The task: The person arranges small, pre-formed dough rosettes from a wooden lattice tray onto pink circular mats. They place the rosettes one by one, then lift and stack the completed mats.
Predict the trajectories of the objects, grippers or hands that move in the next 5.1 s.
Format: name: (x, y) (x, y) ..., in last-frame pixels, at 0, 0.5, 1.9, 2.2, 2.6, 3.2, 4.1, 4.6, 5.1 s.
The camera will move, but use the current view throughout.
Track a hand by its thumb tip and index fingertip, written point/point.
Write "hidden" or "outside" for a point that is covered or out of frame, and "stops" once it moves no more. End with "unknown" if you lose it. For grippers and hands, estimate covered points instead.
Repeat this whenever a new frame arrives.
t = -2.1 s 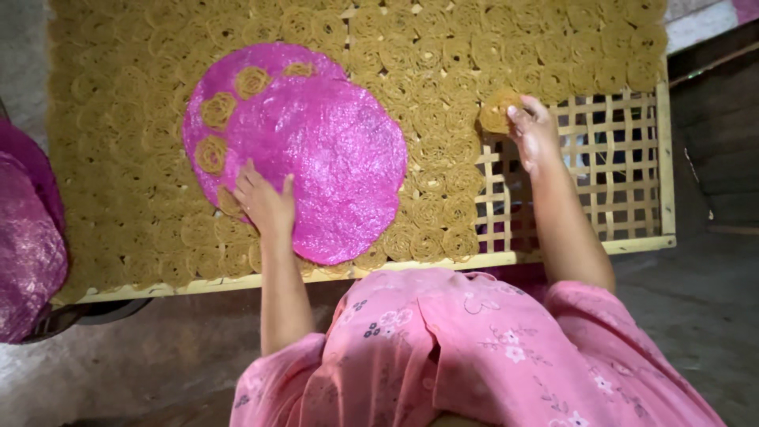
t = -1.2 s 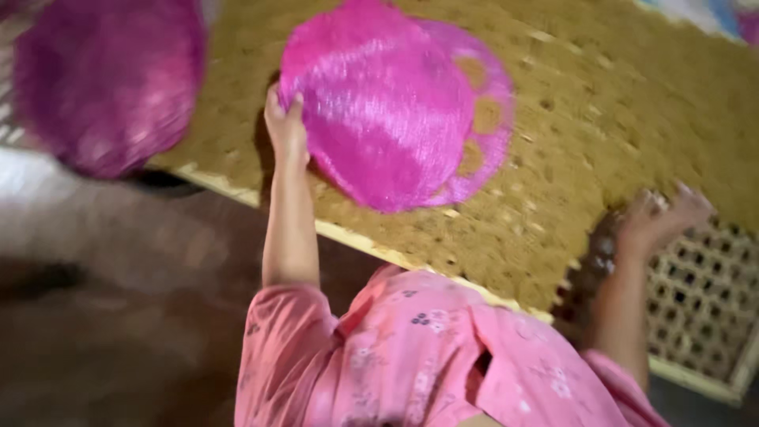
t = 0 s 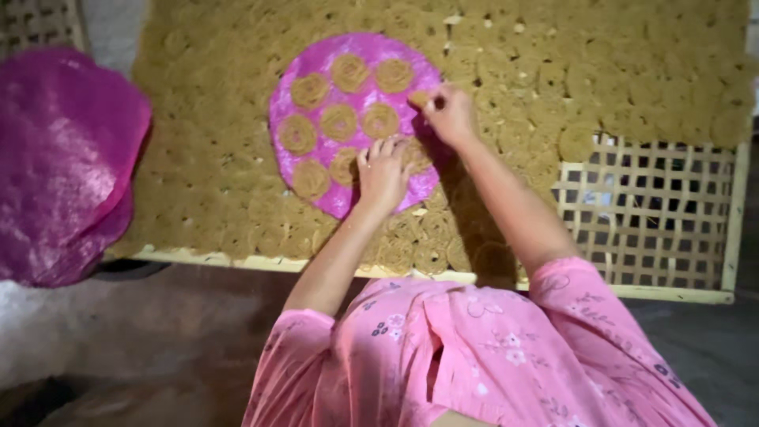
pink circular mat: (358, 125) (358, 125) (358, 125) (358, 125) (358, 125) (358, 125) (358, 125) (358, 125) (377, 86)
dough rosette: (421, 100) (550, 149) (547, 135) (547, 135) (547, 135) (547, 135) hidden hidden hidden
dough rosette: (415, 154) (394, 144) (540, 170) (544, 163) (544, 163) (544, 163) hidden hidden hidden
dough rosette: hidden hidden (356, 161) (405, 176) (516, 201) (538, 193) hidden hidden hidden
dough rosette: (345, 166) (345, 166) (345, 166) (345, 166) (321, 132) (392, 136) (571, 215) hidden hidden
dough rosette: (379, 120) (379, 120) (379, 120) (379, 120) (379, 120) (379, 120) (358, 95) (551, 152) (586, 113)
left hand: (409, 167)/(405, 139) (393, 145)/(386, 133) (348, 161)/(341, 152) (414, 194)/(408, 182) (319, 146)/(292, 122) (377, 160)/(374, 148) (343, 96)/(334, 84) (462, 124)/(440, 82) (400, 101)/(398, 84)
right hand: (428, 101)/(426, 99) (563, 150)/(568, 141) (542, 169)/(557, 160) (490, 195)/(474, 195) (519, 203)/(525, 189) (492, 199)/(488, 189) (538, 224)/(555, 206) (552, 149)/(559, 133) (576, 121)/(597, 100)

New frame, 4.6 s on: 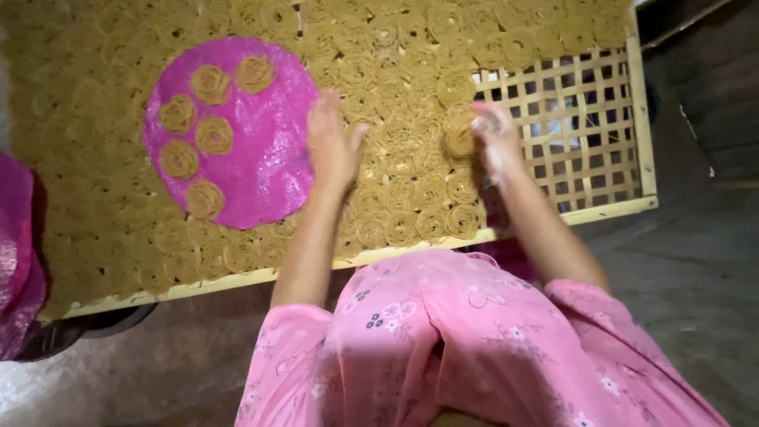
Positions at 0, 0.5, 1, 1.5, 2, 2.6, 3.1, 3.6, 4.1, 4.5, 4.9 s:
pink circular mat: (235, 133) (226, 133) (375, 164) (374, 161) (374, 161) (374, 161) (374, 161) (374, 161) (374, 161) (374, 161) (379, 151)
dough rosette: (463, 130) (491, 78) (492, 82) (492, 82) hidden hidden hidden hidden hidden hidden hidden
dough rosette: (211, 84) (211, 84) (211, 84) (420, 128) (495, 116) (496, 114) hidden hidden hidden hidden hidden
dough rosette: (254, 74) (254, 74) (254, 74) (347, 109) (426, 138) (483, 156) (508, 144) hidden hidden hidden hidden
dough rosette: (178, 114) (178, 114) (178, 114) (178, 114) (178, 114) (178, 114) (345, 108) (508, 155) (529, 161) hidden hidden
dough rosette: (213, 135) (213, 135) (213, 135) (213, 135) (213, 135) (213, 135) (213, 135) (213, 135) (376, 148) (510, 201) (527, 184)
left hand: (367, 123)/(329, 85) (292, 117)/(288, 97) (385, 141)/(379, 117) (423, 117)/(416, 104) (417, 139)/(412, 119) (440, 144)/(435, 125) (342, 106)/(325, 94) (412, 145)/(406, 119) (391, 146)/(380, 140) (366, 145)/(343, 117) (294, 144)/(281, 132)
right hand: (471, 122)/(474, 103) (489, 85)/(501, 60) (527, 94)/(535, 76) (446, 133)/(440, 125) (497, 117)/(504, 101) (485, 150)/(479, 137) (507, 142)/(517, 123) (509, 160)/(509, 144) (514, 172)/(530, 151) (515, 200)/(512, 187) (513, 191)/(527, 165)

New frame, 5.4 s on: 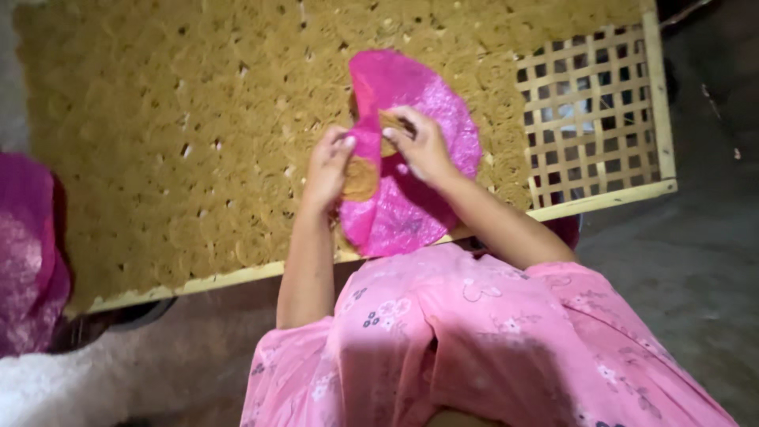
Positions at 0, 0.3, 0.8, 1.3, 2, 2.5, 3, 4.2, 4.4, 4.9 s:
pink circular mat: (409, 154) (387, 157) (401, 155) (404, 159) (365, 177) (260, 314) (164, 157) hidden hidden hidden
reddish-pink circular mat: hidden hidden hidden hidden hidden hidden hidden (34, 249) (49, 237) outside
dough rosette: (393, 128) (541, 80) hidden hidden hidden hidden hidden hidden hidden hidden
dough rosette: (359, 179) (319, 172) (347, 165) (551, 89) hidden hidden hidden hidden hidden hidden
left hand: (349, 140)/(353, 138) (303, 138)/(308, 134) (333, 147)/(338, 151) (352, 155)/(358, 160) (292, 204)/(292, 200) (195, 356)/(202, 334) (158, 410)/(150, 407) (46, 301)/(6, 312) (40, 300)/(9, 315) outside
right hand: (388, 134)/(393, 111) (541, 77)/(549, 61) (492, 100)/(495, 91) (563, 91)/(568, 73) (483, 89)/(501, 57) (231, 313)/(190, 303) (75, 76)/(86, 74) (70, 177)/(59, 163) (37, 167)/(31, 150) outside

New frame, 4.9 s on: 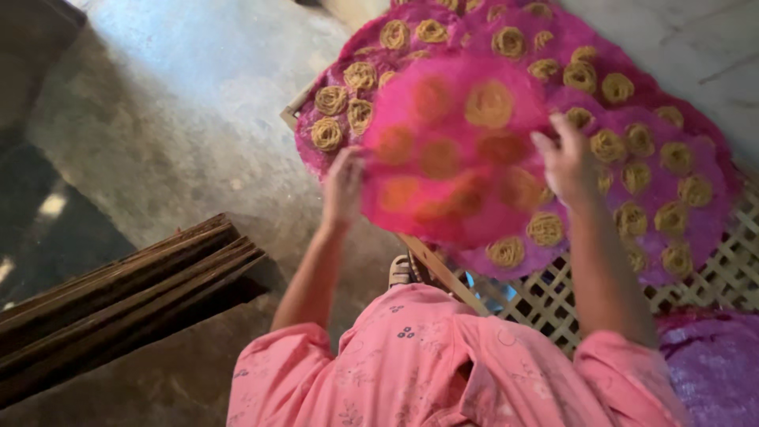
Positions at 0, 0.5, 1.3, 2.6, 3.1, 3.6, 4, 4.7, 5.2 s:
reddish-pink circular mat: (457, 148) (389, 147) (553, 293) outside outside outside outside stops
mottled pink circular mat: (344, 107) (373, 93) (591, 216) outside outside outside stops
dough rosette: (432, 100) hidden hidden hidden hidden outside outside outside hidden
dough rosette: (489, 104) (489, 104) (489, 104) (489, 104) (489, 104) (489, 104) (676, 296) outside outside
left hand: (360, 161)/(366, 155) (323, 153)/(311, 153) (500, 212)/(504, 206) outside outside outside outside outside outside
right hand: (536, 139)/(539, 131) (443, 111)/(455, 109) (624, 320)/(622, 306) outside outside outside outside outside outside

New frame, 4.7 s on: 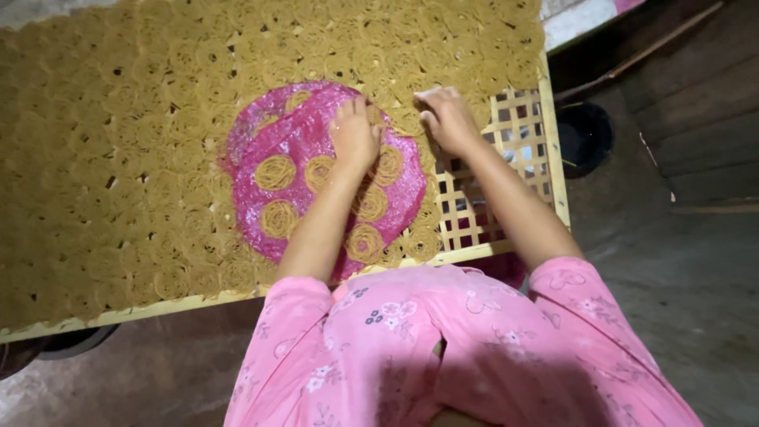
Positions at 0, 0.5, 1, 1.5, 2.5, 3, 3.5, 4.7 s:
dough rosette: (370, 119) (422, 120) (508, 104) hidden hidden hidden hidden hidden
dough rosette: (387, 164) (387, 164) (387, 164) (387, 164) (391, 147) (441, 140) (449, 134) hidden
dough rosette: hidden (356, 128) (386, 134) (451, 131) hidden hidden hidden hidden
dough rosette: (320, 174) (320, 174) (320, 174) (320, 174) (320, 174) (322, 163) (324, 154) hidden
dough rosette: (369, 203) (369, 203) (369, 203) (369, 203) (369, 203) (369, 203) (369, 203) (412, 201)
left hand: (381, 127)/(365, 102) (356, 120)/(356, 112) (390, 133)/(394, 115) (433, 133)/(436, 116) (388, 152)/(383, 138) (346, 164)/(327, 137) (320, 155)/(322, 145) (393, 206)/(389, 191)
right hand: (422, 114)/(417, 95) (438, 124)/(440, 112) (509, 100)/(514, 87) (464, 127)/(467, 119) (454, 144)/(452, 135) (462, 134)/(460, 122) (449, 135)/(458, 115) (436, 195)/(431, 185)

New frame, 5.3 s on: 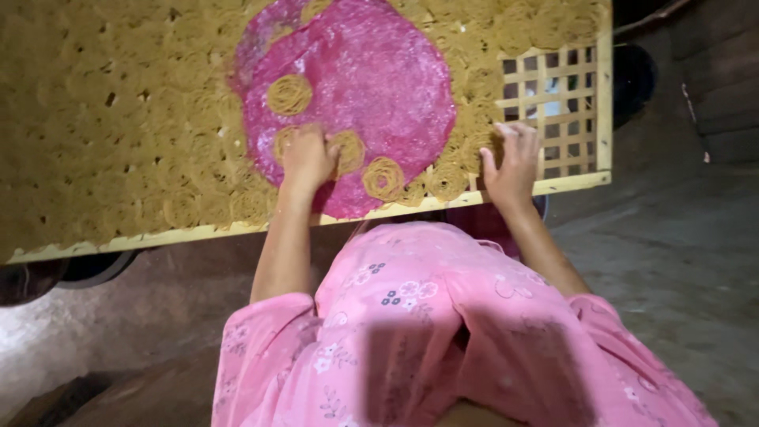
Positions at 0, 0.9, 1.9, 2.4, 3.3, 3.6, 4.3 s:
dough rosette: (383, 178) (406, 161) (496, 171) hidden hidden hidden hidden
dough rosette: (345, 152) hidden (424, 131) (475, 145) hidden hidden hidden
dough rosette: (323, 157) (491, 136) hidden hidden hidden hidden hidden
left hand: (335, 145)/(324, 134) (418, 168)/(414, 142) (421, 132)/(425, 124) (461, 145)/(469, 133) (430, 174)/(424, 160) (409, 138)/(405, 119) (308, 117)/(295, 105)
right hand: (484, 152)/(497, 129) (497, 133)/(493, 118) (514, 168)/(513, 153) (492, 157)/(490, 143) (496, 138)/(486, 139) (518, 133)/(520, 117) (512, 104)/(521, 88)

